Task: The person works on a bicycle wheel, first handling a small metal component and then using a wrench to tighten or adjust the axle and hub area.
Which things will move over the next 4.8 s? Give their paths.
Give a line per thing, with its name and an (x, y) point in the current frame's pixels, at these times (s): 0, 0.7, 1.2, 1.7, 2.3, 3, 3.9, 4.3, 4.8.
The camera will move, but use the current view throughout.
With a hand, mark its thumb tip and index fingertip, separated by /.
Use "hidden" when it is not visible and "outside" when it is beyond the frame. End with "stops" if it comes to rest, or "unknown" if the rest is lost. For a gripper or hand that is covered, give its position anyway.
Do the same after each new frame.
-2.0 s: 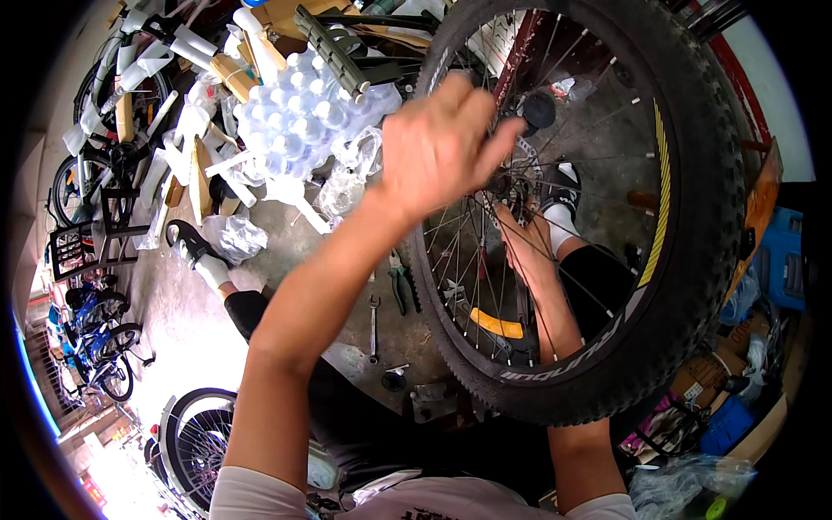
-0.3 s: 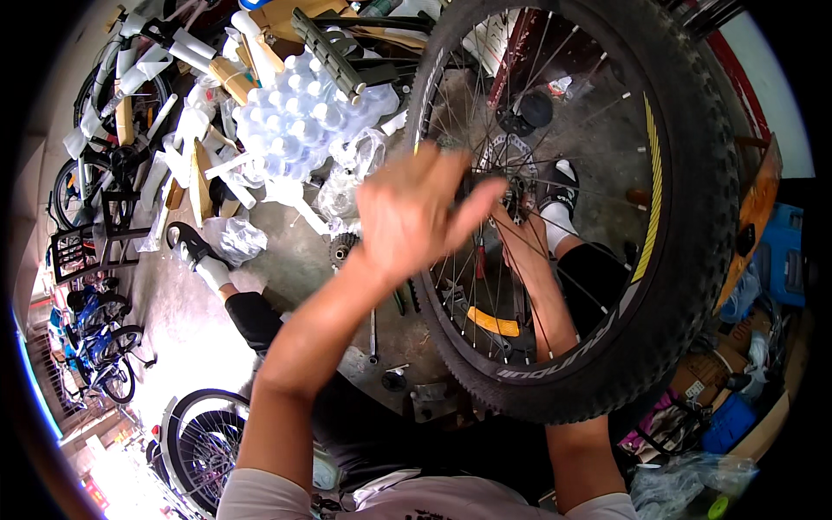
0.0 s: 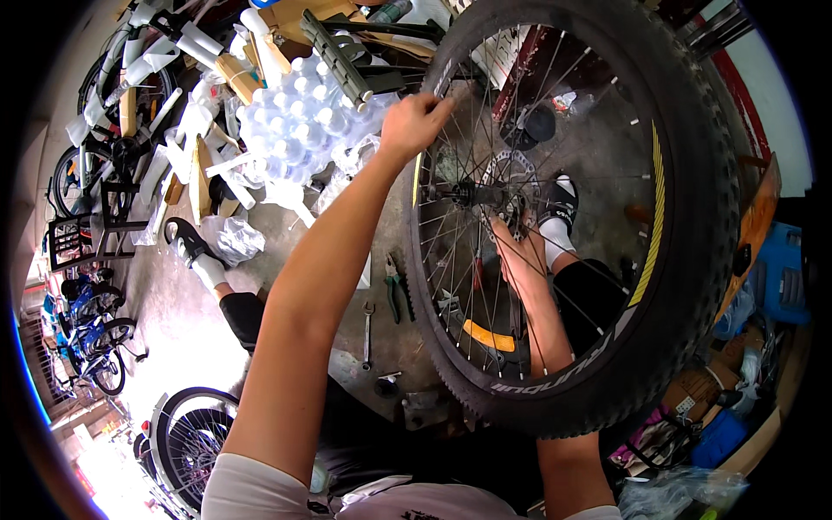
dark open-end wrench: (433, 151) (413, 221) (420, 234) (417, 238) (438, 160) (415, 164) (415, 208) (413, 236) (430, 156)
left hand: (451, 105)/(436, 112) (401, 213)/(409, 241) (406, 237)/(416, 272) (427, 282)/(409, 262) (479, 83)/(462, 85) (398, 122)/(395, 131) (398, 200)/(399, 223) (414, 278)/(405, 247) (457, 80)/(444, 88)

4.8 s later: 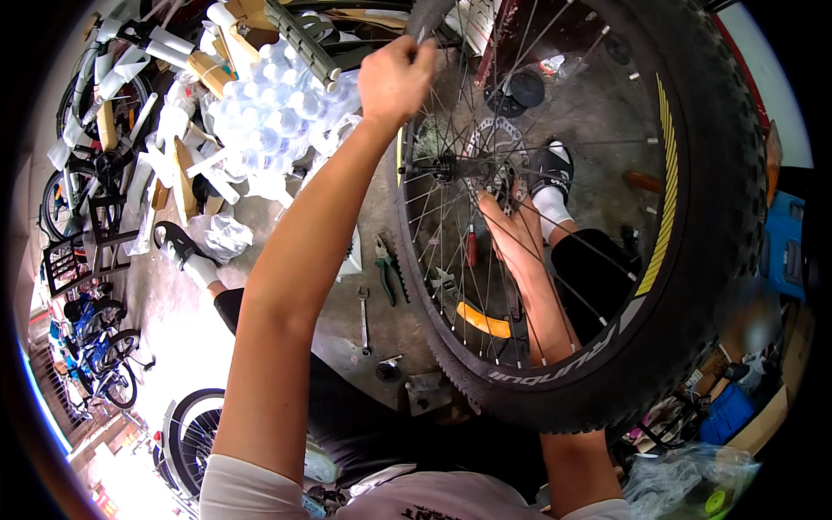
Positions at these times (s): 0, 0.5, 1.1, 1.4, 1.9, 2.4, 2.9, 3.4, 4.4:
dark open-end wrench: (410, 130) (387, 168) (395, 184) (417, 213) (381, 207) (401, 190) (411, 218) (370, 239) (415, 141)
left hand: (432, 47)/(420, 57) (368, 144)/(372, 142) (384, 182)/(388, 191) (408, 230)/(422, 245) (366, 206)/(388, 211) (395, 187)/(409, 200) (431, 259)/(406, 216) (371, 249)/(383, 241) (405, 118)/(422, 113)
right hand: (484, 205)/(489, 200) (473, 197)/(478, 185) (479, 194)/(489, 191) (495, 191)/(501, 194) (488, 188)/(492, 196) (485, 190)/(489, 197) (487, 194)/(493, 192) (489, 186)/(493, 203) (490, 194)/(491, 193)

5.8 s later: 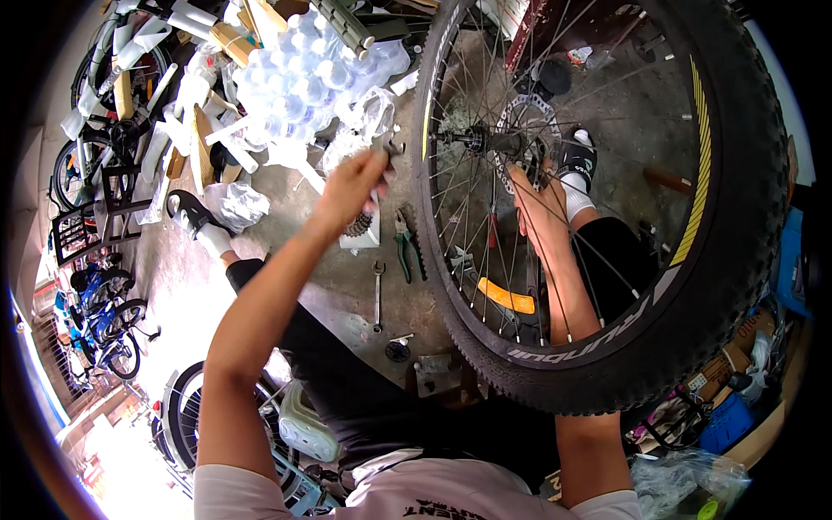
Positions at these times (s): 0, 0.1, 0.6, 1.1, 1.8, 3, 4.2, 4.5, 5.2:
black bicycle wheel with disc rotor: (550, 155) (542, 154) (556, 156) (563, 155) (532, 154) (548, 155) stops
dark open-end wrench: (386, 155) (383, 126) (440, 124) (451, 203) (415, 127) (429, 123) (412, 119) (432, 128) (429, 144)
left hand: (382, 156)/(390, 168) (376, 129)/(367, 124) (439, 124)/(435, 110) (440, 172)/(463, 200) (410, 130)/(407, 103) (421, 120)/(420, 95) (405, 115)/(404, 96) (422, 126)/(431, 100) (429, 140)/(425, 165)
right hand: (512, 176)/(514, 180) (507, 180)/(511, 182) (538, 162)/(520, 195) (525, 177)/(525, 183) (493, 174)/(498, 177) (510, 179)/(514, 182) (510, 176)/(515, 182) (507, 175)/(509, 182) (519, 167)/(517, 182)

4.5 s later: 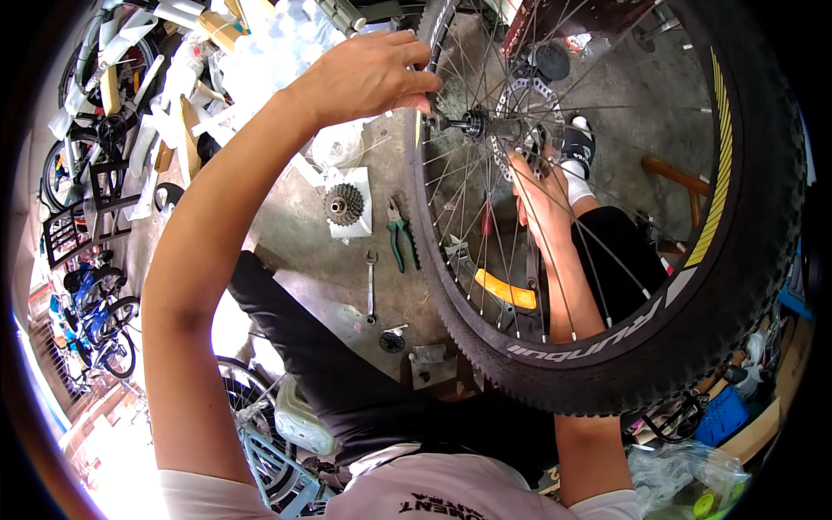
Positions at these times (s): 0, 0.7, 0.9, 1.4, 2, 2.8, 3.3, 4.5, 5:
dark open-end wrench: (434, 110) (431, 128) (434, 128) (434, 129) (446, 163) (426, 127) (417, 112) (417, 102) (422, 159)
left hand: (424, 108)/(434, 81) (431, 123)/(426, 150) (430, 124)/(430, 149) (433, 126)/(439, 150) (453, 230)/(429, 182) (556, 31)/(524, 27) (400, 77)/(397, 99) (415, 30)/(414, 50) (422, 188)/(415, 183)
right hand: (511, 162)/(513, 170) (525, 155)/(521, 169) (523, 160)/(522, 169) (519, 152)/(520, 155) (521, 157)/(526, 162) (526, 154)/(522, 179) (513, 161)/(516, 162) (518, 149)/(506, 178) (512, 163)/(514, 161)

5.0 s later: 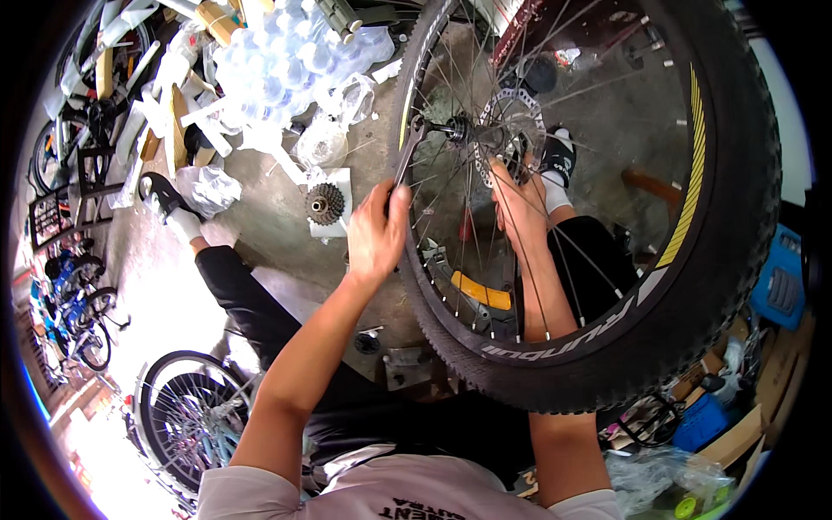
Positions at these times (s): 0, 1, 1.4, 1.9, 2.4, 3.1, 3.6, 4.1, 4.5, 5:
black bicycle wheel with disc rotor: (537, 148) (548, 147) (547, 146) (560, 151) (553, 148) stops
dark open-end wrench: (404, 161) (427, 114) (420, 166) (429, 128) (436, 99) (427, 149) (424, 134) (418, 149) (434, 165) (446, 93)
flat dark metal wrench: (517, 270) (522, 247) (526, 246) (531, 254) (526, 254) (526, 250) (528, 250) (528, 252) (534, 265) (523, 254)
left hand: (402, 190)/(396, 185) (402, 85)/(406, 94) (408, 194)/(404, 187) (537, 166)/(499, 129) (407, 69)/(404, 81) (405, 155)/(418, 169) (404, 134)/(398, 134) (407, 171)/(395, 163) (466, 236)/(452, 188) (460, 32)/(437, 24)
right hand: (492, 170)/(494, 168) (519, 166)/(525, 173) (516, 162)/(523, 170) (514, 163)/(521, 167) (514, 165)/(522, 165) (518, 162)/(522, 174) (521, 162)/(526, 168) (520, 162)/(525, 170) (521, 162)/(520, 169) (514, 169)/(520, 177)

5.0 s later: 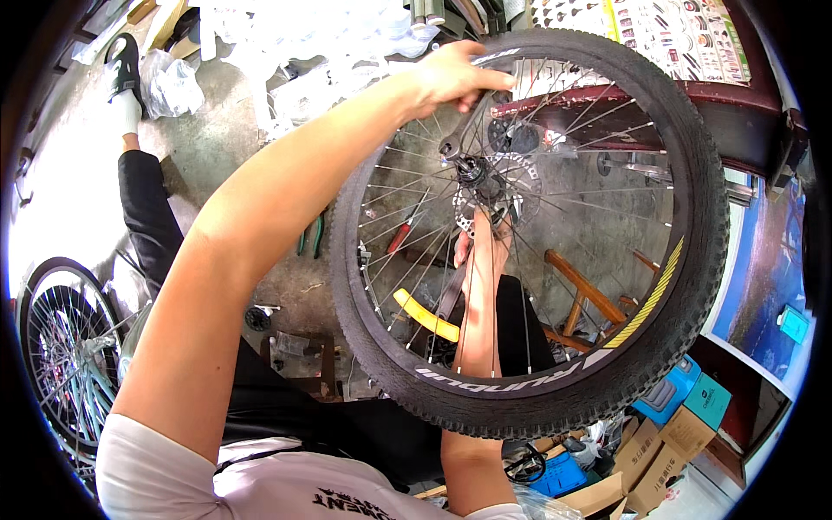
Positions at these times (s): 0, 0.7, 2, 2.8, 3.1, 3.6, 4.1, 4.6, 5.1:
dark open-end wrench: (460, 123) (403, 160) (398, 169) (454, 119) (432, 121) (417, 133) (405, 175) (417, 143) (427, 120)
left hand: (515, 88)/(487, 61) (377, 155)/(371, 164) (381, 193)/(371, 172) (536, 77)/(510, 65) (456, 72)/(433, 80) (399, 108)/(397, 114) (387, 210)/(376, 186) (527, 203)/(535, 173) (446, 80)/(428, 80)
right hand: (475, 213)/(475, 221) (475, 211)/(471, 216) (476, 210)/(474, 212) (488, 212)/(458, 228) (495, 211)/(450, 236) (475, 212)/(464, 222) (476, 209)/(464, 221) (478, 216)/(464, 227) (469, 214)/(455, 220)

